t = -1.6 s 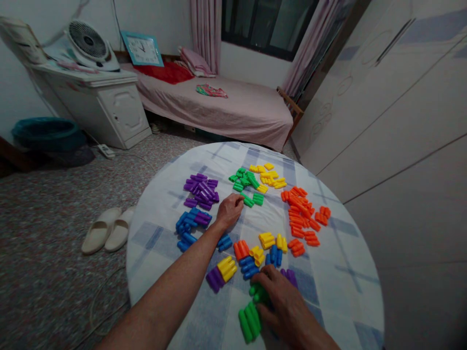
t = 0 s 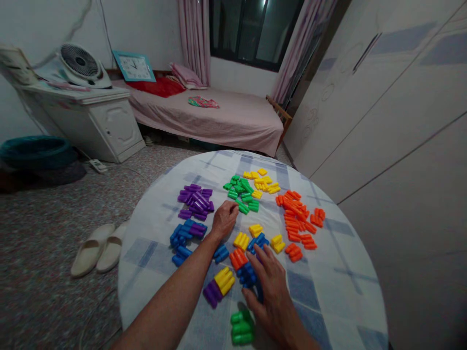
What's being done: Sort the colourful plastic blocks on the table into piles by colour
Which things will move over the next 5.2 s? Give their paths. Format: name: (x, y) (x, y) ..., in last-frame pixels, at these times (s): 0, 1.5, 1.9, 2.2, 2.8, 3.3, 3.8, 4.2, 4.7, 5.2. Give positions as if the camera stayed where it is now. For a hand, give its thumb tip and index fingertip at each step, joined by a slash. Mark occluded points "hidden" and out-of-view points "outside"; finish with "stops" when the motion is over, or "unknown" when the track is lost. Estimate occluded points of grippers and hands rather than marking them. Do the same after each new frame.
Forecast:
orange three-tube block: (239, 259) (239, 259) (239, 259) (239, 259) (239, 259) (239, 259) (239, 259) (239, 259) (238, 255) (291, 233)
yellow three-tube block: (225, 280) (225, 280) (225, 280) (225, 280) (240, 241) (243, 230) (265, 191) hidden hidden hidden
small yellow block: (278, 243) (278, 243) (263, 235) (265, 214) (270, 188) (270, 188) hidden hidden hidden hidden
yellow ridged block: (256, 230) (256, 230) (256, 230) (256, 230) (256, 230) (245, 226) hidden hidden hidden hidden
right hand: (247, 288)/(245, 256) (270, 238)/(264, 230) (263, 240)/(260, 234) (268, 213)/(265, 208) (240, 254)/(236, 229) (244, 237)/(240, 225) (263, 198)/(271, 185) (249, 264)/(248, 237) (239, 260)/(237, 245) (282, 234)/(283, 222)

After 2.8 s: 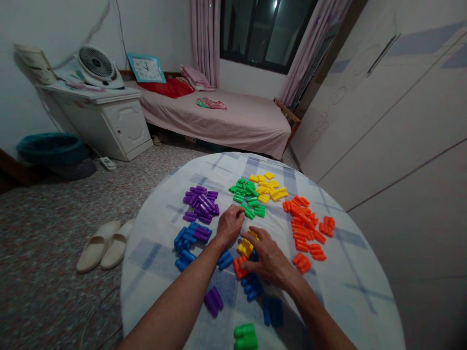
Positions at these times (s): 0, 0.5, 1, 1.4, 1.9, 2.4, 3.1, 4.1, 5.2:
orange three-tube block: (240, 267) (240, 267) (240, 267) (240, 267) (243, 264) (300, 243) hidden hidden hidden
yellow three-tube block: (245, 248) (249, 237) (273, 197) hidden hidden hidden hidden hidden hidden
small blue block: (225, 260) (225, 260) (225, 260) (225, 260) (225, 260) (225, 260) (225, 260) (236, 266) (187, 259)
left hand: (242, 214)/(246, 212) (242, 213)/(246, 212) (242, 214)/(246, 212) (242, 214)/(246, 212) (242, 214)/(246, 212) (242, 214)/(246, 212) (244, 218)/(248, 215) (244, 270)/(247, 262) (194, 247)/(182, 229)
right hand: (246, 262)/(241, 236) (249, 244)/(246, 231) (271, 205)/(279, 191) (255, 274)/(254, 245) (244, 269)/(242, 252) (290, 244)/(291, 231) (278, 244)/(271, 239) (280, 246)/(270, 241) (280, 248)/(270, 242)

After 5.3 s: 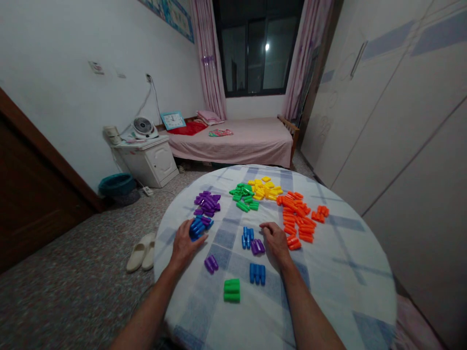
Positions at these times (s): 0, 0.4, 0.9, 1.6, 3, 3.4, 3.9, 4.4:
blue pegged block: (247, 237) (247, 237) (247, 237) (247, 237) (247, 237) (247, 238) (245, 245) (244, 252)
large blue block: (257, 274) (257, 274) (257, 274) (257, 274) (257, 274) (257, 274) (262, 284) (254, 262)
left hand: (203, 231)/(194, 217) (208, 228)/(204, 210) (210, 220)/(209, 216) (216, 262)/(223, 253) (246, 251)/(257, 232) (250, 247)/(254, 236) (265, 300)/(270, 279) (248, 261)/(255, 253)

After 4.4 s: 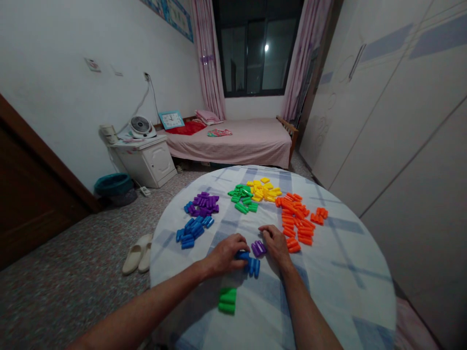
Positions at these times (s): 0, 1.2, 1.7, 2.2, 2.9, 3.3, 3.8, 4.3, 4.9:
large green block: (228, 300) (228, 300) (228, 300) (228, 300) (233, 282) (241, 231) (239, 224) stops
large blue block: (252, 266) (195, 227) hidden hidden hidden hidden hidden hidden hidden
pile of purple blocks: (203, 204) (203, 204) (203, 204) (203, 204) (203, 204) (203, 204) (205, 205) (227, 203) (230, 202)
pile of blue blocks: (193, 230) (193, 230) (193, 230) (193, 230) (193, 230) (193, 230) (193, 230) (201, 235) (232, 237)
left hand: (246, 265)/(253, 258) (222, 242)/(227, 229) (262, 257)/(268, 251) (228, 221)/(234, 215) (230, 296)/(240, 273) (230, 229)/(231, 213) (196, 203)/(194, 199) (213, 205)/(216, 200) (230, 214)/(228, 207)

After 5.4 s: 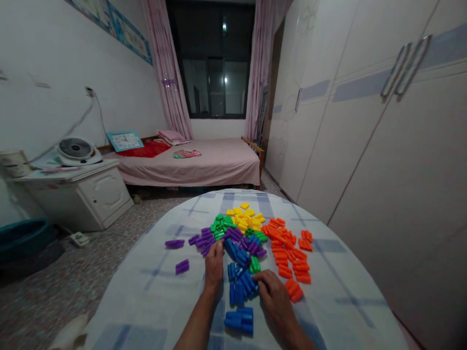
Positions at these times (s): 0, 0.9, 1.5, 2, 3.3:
large green block: (255, 265) (255, 265) (243, 273) (244, 274) hidden
pile of purple blocks: (232, 240) (205, 225) stops
pile of blue blocks: (240, 282) (230, 259) stops
pile of orange blocks: (287, 250) (290, 257) (251, 265) (252, 260) (252, 260)
pile of yellow blocks: (247, 218) (247, 218) (247, 218) (247, 218) (241, 229)
left hand: (223, 242)/(227, 239) (220, 241)/(223, 237) (225, 243)/(225, 235) (213, 241)/(216, 235) (213, 241)/(213, 234)
right hand: (261, 282)/(252, 282) (300, 234)/(298, 229) (241, 236)/(237, 227) (278, 215)/(275, 212) (232, 214)/(232, 216)

